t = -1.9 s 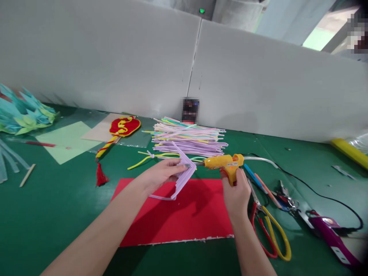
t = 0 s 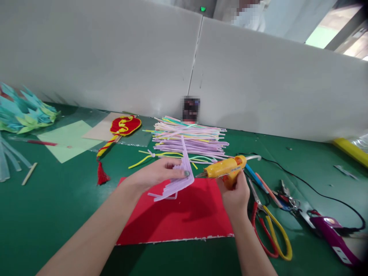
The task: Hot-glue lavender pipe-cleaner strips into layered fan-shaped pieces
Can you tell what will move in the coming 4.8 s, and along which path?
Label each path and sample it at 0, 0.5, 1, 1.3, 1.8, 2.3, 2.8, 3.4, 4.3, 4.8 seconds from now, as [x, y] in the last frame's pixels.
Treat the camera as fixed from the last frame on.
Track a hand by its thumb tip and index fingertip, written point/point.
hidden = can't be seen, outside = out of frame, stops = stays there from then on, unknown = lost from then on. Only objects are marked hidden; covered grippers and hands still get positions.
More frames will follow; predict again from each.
yellow hot glue gun: [228, 168] [228, 168] [228, 168] [229, 168] [229, 168] [239, 163] [233, 162] [227, 160] [204, 165] [206, 167]
lavender pipe-cleaner fan piece: [183, 179] [184, 180] [184, 180] [184, 181] [185, 183] [185, 185] [186, 191] [184, 189] [167, 186] [167, 186]
left hand: [189, 174]/[188, 177] [189, 175]/[189, 176] [190, 176]/[187, 179] [190, 177]/[188, 180] [191, 178]/[188, 183] [192, 180]/[188, 185] [189, 192]/[183, 188] [183, 184]/[183, 180] [205, 171]/[205, 167] [208, 176]/[209, 174]
right hand: [217, 176]/[226, 173] [221, 175]/[226, 173] [221, 174]/[227, 174] [222, 174]/[227, 176] [221, 174]/[227, 171] [221, 170]/[235, 174] [216, 170]/[231, 175] [223, 172]/[224, 175] [222, 173]/[218, 167] [235, 171]/[233, 173]

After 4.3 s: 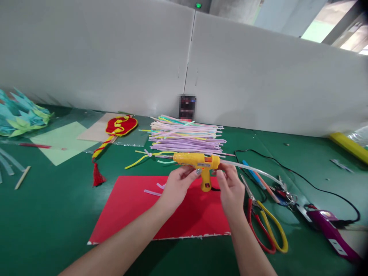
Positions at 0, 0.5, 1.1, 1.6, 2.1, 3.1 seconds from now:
yellow hot glue gun: [201, 163] [203, 166] [203, 166] [203, 165] [204, 165] [220, 158]
lavender pipe-cleaner fan piece: [163, 186] [163, 186] [163, 186] [163, 186] [163, 186] [180, 187]
left hand: [201, 170]/[202, 166] [204, 175]/[206, 172] [204, 175]/[204, 179] [204, 176]/[204, 182] [204, 176]/[200, 184] [180, 181]/[179, 178]
right hand: [218, 171]/[214, 165] [231, 169]/[229, 171] [231, 170]/[227, 170] [230, 170]/[227, 171] [230, 169]/[227, 171] [219, 171]/[218, 169]

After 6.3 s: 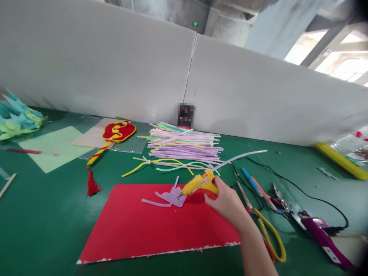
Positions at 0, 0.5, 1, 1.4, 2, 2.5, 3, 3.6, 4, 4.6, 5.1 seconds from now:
yellow hot glue gun: [202, 182] [204, 181] [208, 177] [215, 170] [219, 168] [226, 166] [238, 166] [221, 172] [223, 172] [219, 171] [216, 173]
lavender pipe-cleaner fan piece: [175, 197] [175, 197] [175, 197] [175, 197] [181, 194] [183, 193] [180, 182] [194, 195] [199, 194] [176, 174] [177, 178]
right hand: [207, 193]/[210, 186] [209, 192]/[211, 185] [212, 188]/[215, 182] [216, 181]/[221, 177] [219, 180]/[224, 176] [221, 177]/[228, 175] [224, 174]/[237, 180] [207, 181]/[213, 180] [208, 181]/[215, 179] [209, 183]/[217, 176] [210, 185]/[214, 178]

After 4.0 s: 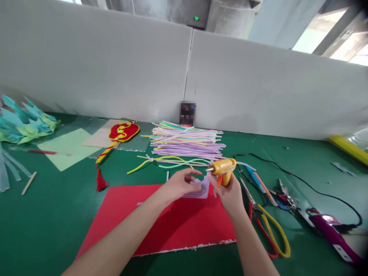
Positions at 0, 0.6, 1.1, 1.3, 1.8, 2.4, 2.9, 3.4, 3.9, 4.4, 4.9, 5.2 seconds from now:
yellow hot glue gun: [224, 168] [219, 168] [217, 169] [217, 170] [216, 169] [217, 168] [219, 167] [220, 167] [220, 167] [221, 166] stops
lavender pipe-cleaner fan piece: [200, 189] [176, 171] [177, 174] [177, 175] [178, 175] [179, 177] [181, 178] [182, 180] [182, 180] [182, 181] [184, 184] [184, 184]
left hand: [203, 188]/[203, 177] [179, 167]/[179, 163] [180, 172]/[180, 166] [180, 171]/[181, 167] [181, 171]/[181, 167] [182, 173]/[183, 168] [183, 175]/[183, 171] [185, 178]/[184, 175] [185, 179]/[183, 176] [186, 180]/[184, 177] stops
right hand: [208, 177]/[215, 175] [210, 179]/[218, 172] [210, 181]/[215, 174] [211, 181]/[215, 174] [212, 180]/[216, 175] [214, 180]/[216, 175] [216, 179]/[218, 174] [217, 178]/[219, 173] [217, 177]/[219, 171] [218, 177]/[220, 171] stops

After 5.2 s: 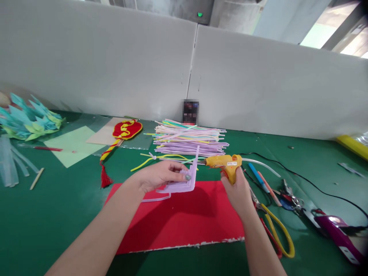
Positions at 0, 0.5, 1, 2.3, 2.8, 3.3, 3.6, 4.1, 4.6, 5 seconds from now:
yellow hot glue gun: [227, 163] [223, 164] [210, 168] [220, 170] stops
lavender pipe-cleaner fan piece: [187, 182] [182, 175] [174, 163] [178, 162] [181, 165] [183, 168] [185, 170] stops
bent lavender pipe cleaner: [164, 199] [164, 199] [164, 199] [196, 176] [200, 176] [196, 176] stops
left hand: [191, 179]/[189, 177] [186, 172]/[185, 168] [178, 161]/[178, 157] [180, 161]/[179, 157] [183, 162]/[182, 160] [186, 165]/[184, 162] [188, 166]/[185, 166] [189, 168]/[187, 167] stops
right hand: [223, 175]/[225, 170] [218, 174]/[225, 174] [209, 176]/[212, 172] [199, 175]/[201, 174] [203, 173]/[202, 172] [198, 176]/[198, 172] [199, 176]/[200, 172] [198, 175]/[202, 175] stops

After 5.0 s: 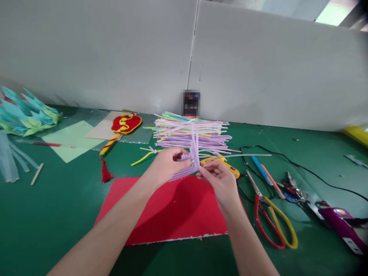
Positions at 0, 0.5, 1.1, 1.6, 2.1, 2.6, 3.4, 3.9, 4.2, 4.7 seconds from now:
lavender pipe-cleaner fan piece: [189, 164] [189, 161] [189, 161] [189, 161] [189, 161] [189, 161] [189, 161] [189, 160] [189, 157] [195, 169]
bent lavender pipe cleaner: [198, 169] [198, 169] [198, 169] [198, 169] [198, 169] [198, 169] [198, 168] [198, 168] [198, 164] [201, 176]
left hand: [192, 161]/[190, 159] [194, 167]/[192, 160] [193, 166]/[192, 158] [194, 167]/[193, 159] [193, 167]/[192, 159] [193, 166]/[192, 161] [194, 167]/[192, 162] [194, 166]/[191, 162] [192, 162]/[190, 156] [198, 162]/[198, 166]
right hand: [201, 168]/[205, 168] [201, 168]/[205, 168] [201, 168]/[206, 168] [201, 167]/[207, 167] [201, 168]/[207, 168] [201, 167]/[207, 168] [201, 168]/[207, 168] [201, 168]/[207, 167] [204, 165]/[202, 164] [209, 163]/[205, 161]

